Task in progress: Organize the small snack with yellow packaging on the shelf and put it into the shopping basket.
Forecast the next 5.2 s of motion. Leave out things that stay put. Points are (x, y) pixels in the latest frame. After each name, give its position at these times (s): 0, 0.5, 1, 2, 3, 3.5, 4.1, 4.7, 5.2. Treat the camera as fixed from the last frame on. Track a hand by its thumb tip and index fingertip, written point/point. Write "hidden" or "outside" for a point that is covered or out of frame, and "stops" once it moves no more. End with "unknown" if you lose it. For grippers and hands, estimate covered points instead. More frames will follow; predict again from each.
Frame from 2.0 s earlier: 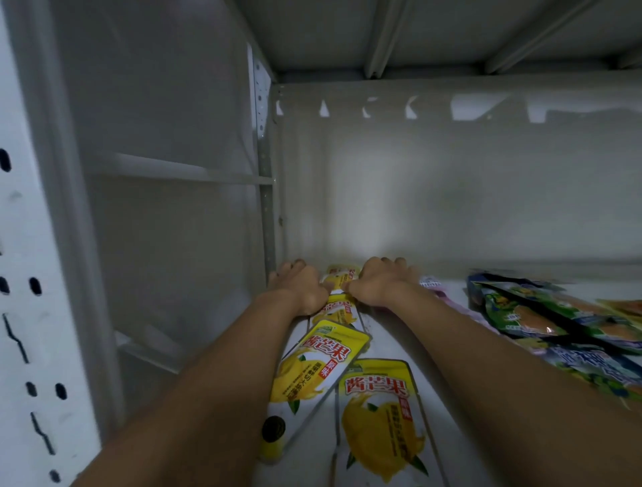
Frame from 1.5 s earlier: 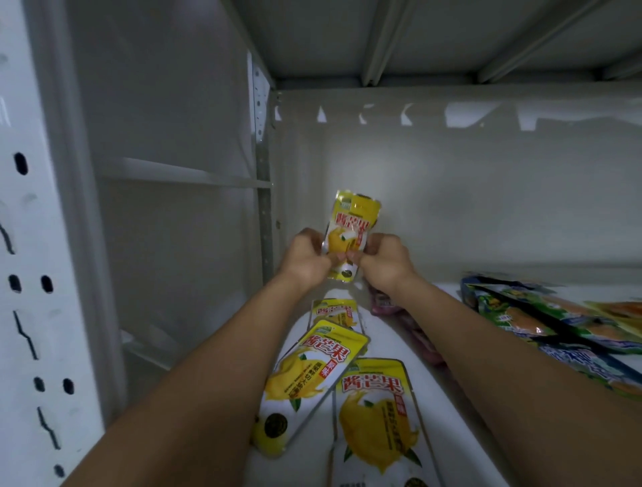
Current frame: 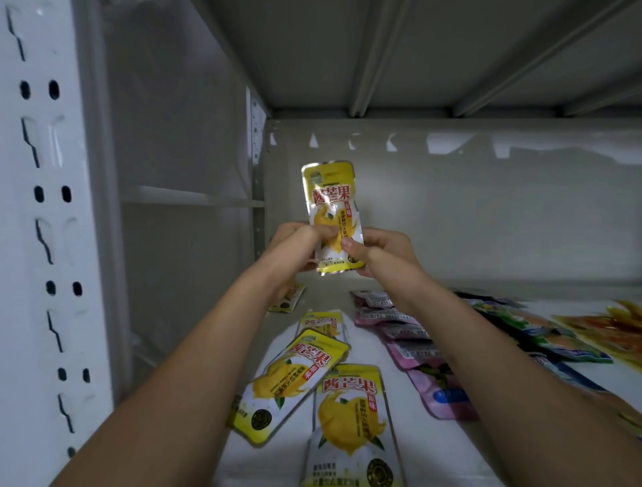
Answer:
yellow mango snack packet: (334, 216) (327, 226) (335, 226) (335, 257) (318, 313) (320, 318) stops
yellow mango snack packet: (287, 299) (287, 299) (287, 299) (287, 299) (287, 299) (287, 299) (292, 284) (283, 244) (328, 228)
left hand: (340, 230)/(340, 233) (330, 220)/(333, 221) (340, 221)/(339, 225) (340, 262)/(335, 266) (272, 286)/(267, 292) (277, 293)/(257, 302) (287, 288)/(277, 292) (288, 268)/(273, 258) (333, 260)/(331, 249)
right hand: (341, 241)/(339, 243) (334, 248)/(328, 250) (342, 248)/(336, 258) (341, 253)/(341, 268) (297, 285)/(304, 276) (288, 294)/(308, 294) (293, 290)/(307, 286) (291, 261)/(297, 251) (329, 235)/(327, 228)

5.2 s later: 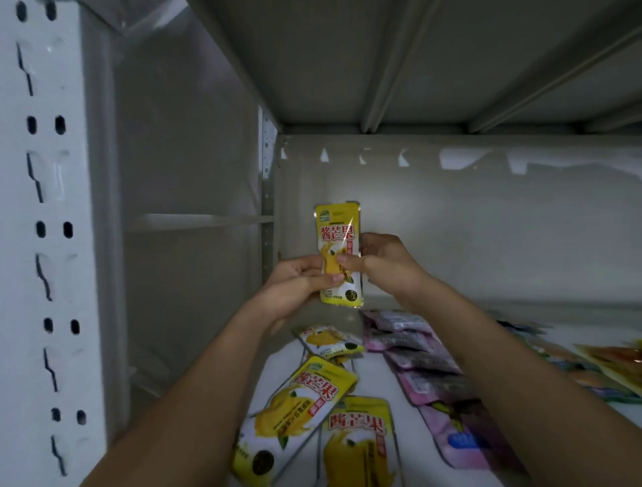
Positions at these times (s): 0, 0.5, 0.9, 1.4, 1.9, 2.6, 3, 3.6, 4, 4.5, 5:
yellow mango snack packet: (339, 254) (359, 266) (360, 263) (365, 266) (342, 259) (342, 266) (347, 267) (343, 281) (345, 280) (345, 280) (343, 292)
left hand: (343, 282)/(341, 271) (355, 290)/(361, 284) (365, 284)/(363, 276) (366, 287)/(367, 278) (351, 259)/(354, 256) (356, 266)/(354, 262) (358, 271)/(354, 267) (353, 280)/(351, 276) (354, 280)/(352, 277) (351, 285)/(350, 278) (346, 288)/(343, 280)
right hand: (340, 257)/(338, 249) (360, 270)/(358, 265) (374, 265)/(366, 263) (371, 257)/(363, 256) (354, 279)/(353, 287) (345, 279)/(356, 292) (349, 285)/(346, 286) (346, 294)/(349, 302) (345, 293)/(345, 295) (343, 296)/(340, 293) (346, 296)/(350, 307)

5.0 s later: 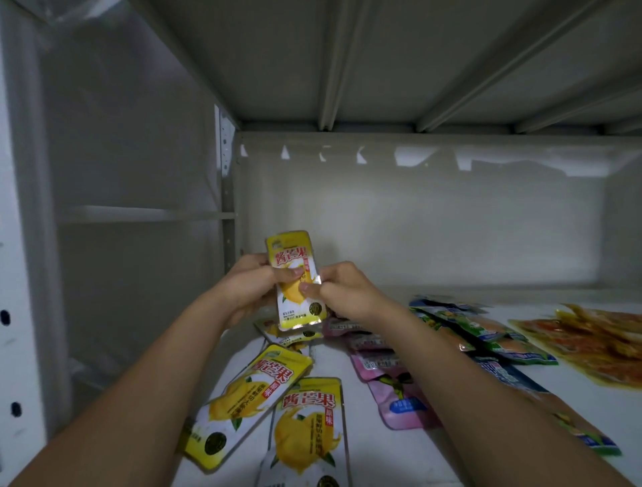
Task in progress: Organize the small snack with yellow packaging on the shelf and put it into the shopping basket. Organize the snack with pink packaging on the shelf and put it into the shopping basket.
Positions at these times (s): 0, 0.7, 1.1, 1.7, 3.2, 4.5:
yellow mango snack packet: (296, 280) (266, 332) hidden hidden (260, 333) (260, 333)
pink snack pouch with cartoon turtle: (345, 309) (345, 309) (355, 307) (360, 275) (334, 270) (339, 270)
left hand: (301, 277)/(300, 271) (285, 303)/(276, 297) (346, 304)/(325, 318) (348, 298)/(335, 290) (335, 260)/(335, 261) (342, 288)/(342, 283)
right hand: (302, 286)/(306, 296) (364, 292)/(378, 294) (359, 310)/(375, 307) (357, 312)/(362, 294) (340, 267)/(336, 277) (346, 272)/(343, 277)

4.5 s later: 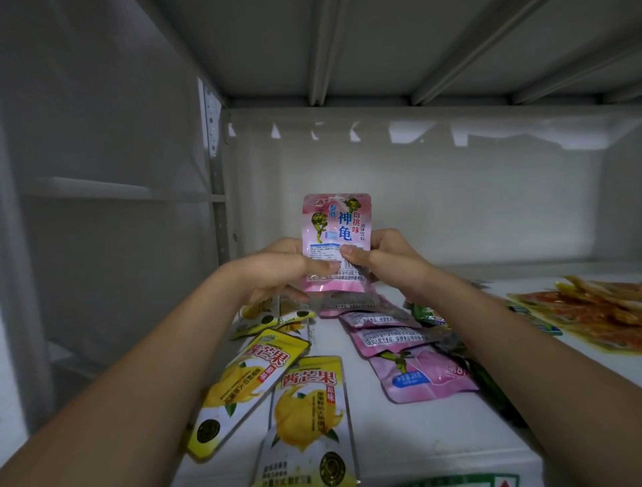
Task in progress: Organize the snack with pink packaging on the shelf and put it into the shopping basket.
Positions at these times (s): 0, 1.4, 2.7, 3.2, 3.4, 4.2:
pink snack pouch with cartoon turtle: (336, 243) (339, 238) (324, 231) (334, 235) stops
left hand: (339, 266)/(339, 261) (336, 257)/(335, 258) (327, 242)/(324, 240) (333, 264)/(333, 253) (323, 261)/(325, 258) (329, 257)/(329, 250)
right hand: (343, 250)/(340, 255) (340, 247)/(343, 258) (334, 233)/(337, 263) (338, 259)/(338, 266) (334, 259)/(329, 253) (340, 246)/(343, 253)

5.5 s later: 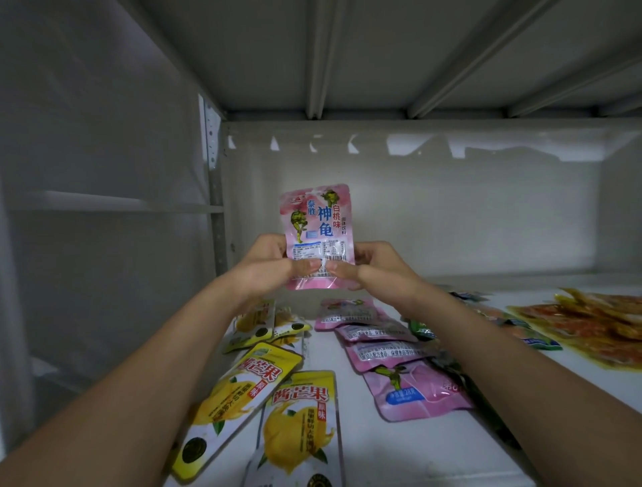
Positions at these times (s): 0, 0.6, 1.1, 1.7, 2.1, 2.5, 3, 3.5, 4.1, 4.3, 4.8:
pink snack pouch with cartoon turtle: (319, 237) (325, 248) (325, 239) (317, 242) (320, 239) (336, 234) (331, 239) (341, 242) (345, 236) (341, 228) (340, 238)
left hand: (317, 268)/(321, 260) (324, 254)/(324, 255) (309, 266)/(318, 250) (321, 269)/(318, 259) (327, 267)/(322, 267) (335, 264)/(331, 264) (330, 265)/(326, 273) (339, 266)/(336, 268) (342, 261)/(337, 271) (341, 257)/(332, 264) (330, 250)/(330, 259)
right hand: (326, 262)/(323, 256) (337, 257)/(324, 267) (343, 268)/(337, 252) (337, 273)/(340, 273) (338, 257)/(343, 267) (347, 255)/(339, 258) (342, 244)/(341, 262) (343, 235)/(355, 256) (345, 227)/(352, 251) (339, 236)/(342, 255) (340, 258)/(338, 265)

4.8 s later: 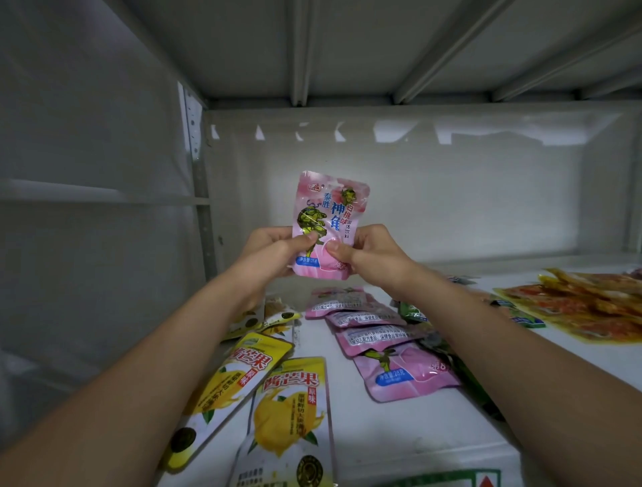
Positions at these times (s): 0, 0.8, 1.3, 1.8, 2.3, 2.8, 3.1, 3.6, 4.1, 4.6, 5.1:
pink snack pouch with cartoon turtle: (328, 225) (321, 220) (317, 223) (324, 210) (323, 220) (329, 226) (322, 237) (336, 243) (322, 251) (321, 257) (328, 257)
left hand: (317, 237)/(319, 246) (318, 235)/(317, 245) (314, 240)/(307, 260) (325, 232)/(323, 245) (324, 248)/(323, 250) (329, 247)/(324, 257) (307, 228)/(312, 239) (321, 239)/(315, 245) (310, 270)/(295, 257) (297, 285)/(291, 273) (324, 283)/(309, 255)
right hand: (328, 246)/(327, 253) (318, 252)/(328, 258) (311, 243)/(326, 264) (328, 223)/(329, 240) (328, 225)/(332, 246) (338, 220)/(341, 239) (331, 229)/(339, 244) (339, 218)/(354, 248) (336, 271)/(346, 270) (346, 282)/(351, 271) (361, 287)/(353, 289)

